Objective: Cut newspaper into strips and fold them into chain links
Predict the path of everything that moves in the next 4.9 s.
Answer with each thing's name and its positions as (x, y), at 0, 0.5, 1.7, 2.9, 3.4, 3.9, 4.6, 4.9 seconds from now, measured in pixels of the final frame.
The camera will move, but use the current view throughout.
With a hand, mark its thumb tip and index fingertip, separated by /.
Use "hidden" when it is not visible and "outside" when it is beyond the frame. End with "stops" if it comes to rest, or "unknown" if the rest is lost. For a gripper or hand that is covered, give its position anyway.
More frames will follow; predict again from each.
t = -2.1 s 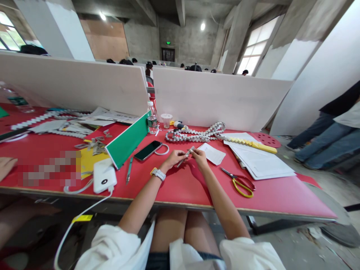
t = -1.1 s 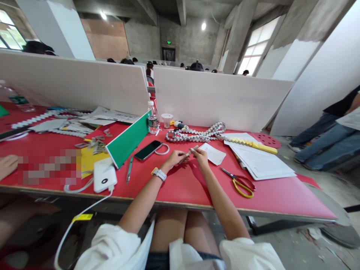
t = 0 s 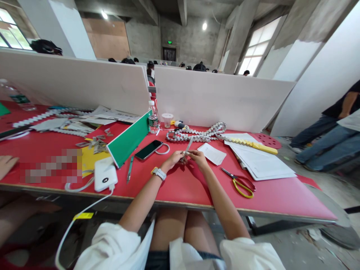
folded newspaper strip: (188, 149) (191, 150) hidden (195, 149) (195, 148) (195, 147) (194, 148) (193, 149)
left hand: (187, 153)/(188, 156) (185, 150)/(186, 151) (207, 148)/(208, 154) (188, 148)/(189, 149) (189, 152)/(191, 151) (189, 152)/(190, 150) (187, 151)/(188, 151) (182, 148)/(183, 144)
right hand: (187, 153)/(186, 152) (187, 153)/(186, 152) (204, 145)/(202, 146) (195, 147)/(192, 148) (193, 147)/(190, 151) stops

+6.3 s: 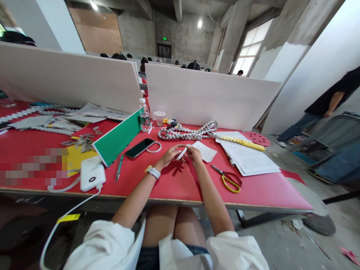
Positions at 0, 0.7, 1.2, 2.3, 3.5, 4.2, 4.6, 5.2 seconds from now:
left hand: (182, 151)/(186, 146) (184, 153)/(185, 153) (182, 150)/(181, 152) (183, 152)/(182, 152) (183, 152)/(178, 148) (182, 152)/(182, 151) (176, 147)/(175, 145) (177, 147)/(178, 144)
right hand: (186, 146)/(188, 149) (186, 147)/(186, 149) (185, 145)/(182, 149) (185, 145)/(185, 148) (186, 145)/(187, 149) (183, 147)/(187, 151) (183, 148)/(186, 147) (180, 152)/(178, 150)

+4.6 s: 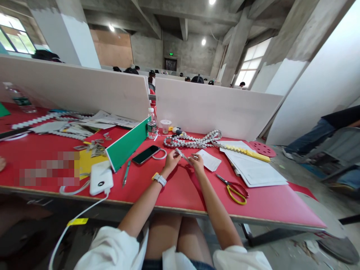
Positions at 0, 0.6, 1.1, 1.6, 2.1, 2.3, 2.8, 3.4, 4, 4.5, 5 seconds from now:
left hand: (181, 155)/(181, 153) (182, 156)/(183, 152) (183, 156)/(183, 153) (182, 154)/(188, 153) (181, 158)/(185, 152) (180, 157)/(186, 152) (182, 159)/(188, 155) (182, 154)/(183, 152) (182, 154)/(183, 151) (184, 155)/(184, 154) (182, 157)/(183, 154)
right hand: (188, 156)/(191, 155) (185, 160)/(183, 159) (185, 160)/(184, 161) (186, 160)/(184, 161) (184, 160)/(183, 162) (184, 159)/(184, 160) (186, 158)/(185, 160) (185, 158)/(185, 158) stops

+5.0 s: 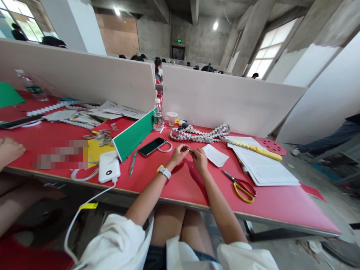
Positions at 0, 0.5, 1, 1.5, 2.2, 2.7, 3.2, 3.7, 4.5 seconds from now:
folded newspaper strip: (188, 149) (190, 150) (189, 151) (189, 151) (187, 150) (188, 153) (195, 154) (196, 153) (196, 151)
left hand: (188, 150)/(189, 148) (188, 151)/(191, 149) (190, 152)/(192, 150) (190, 151)/(191, 149) (189, 150)/(189, 149) (189, 152)/(192, 147) (191, 156)/(197, 153) (192, 158)/(196, 158) (194, 156)/(195, 156)

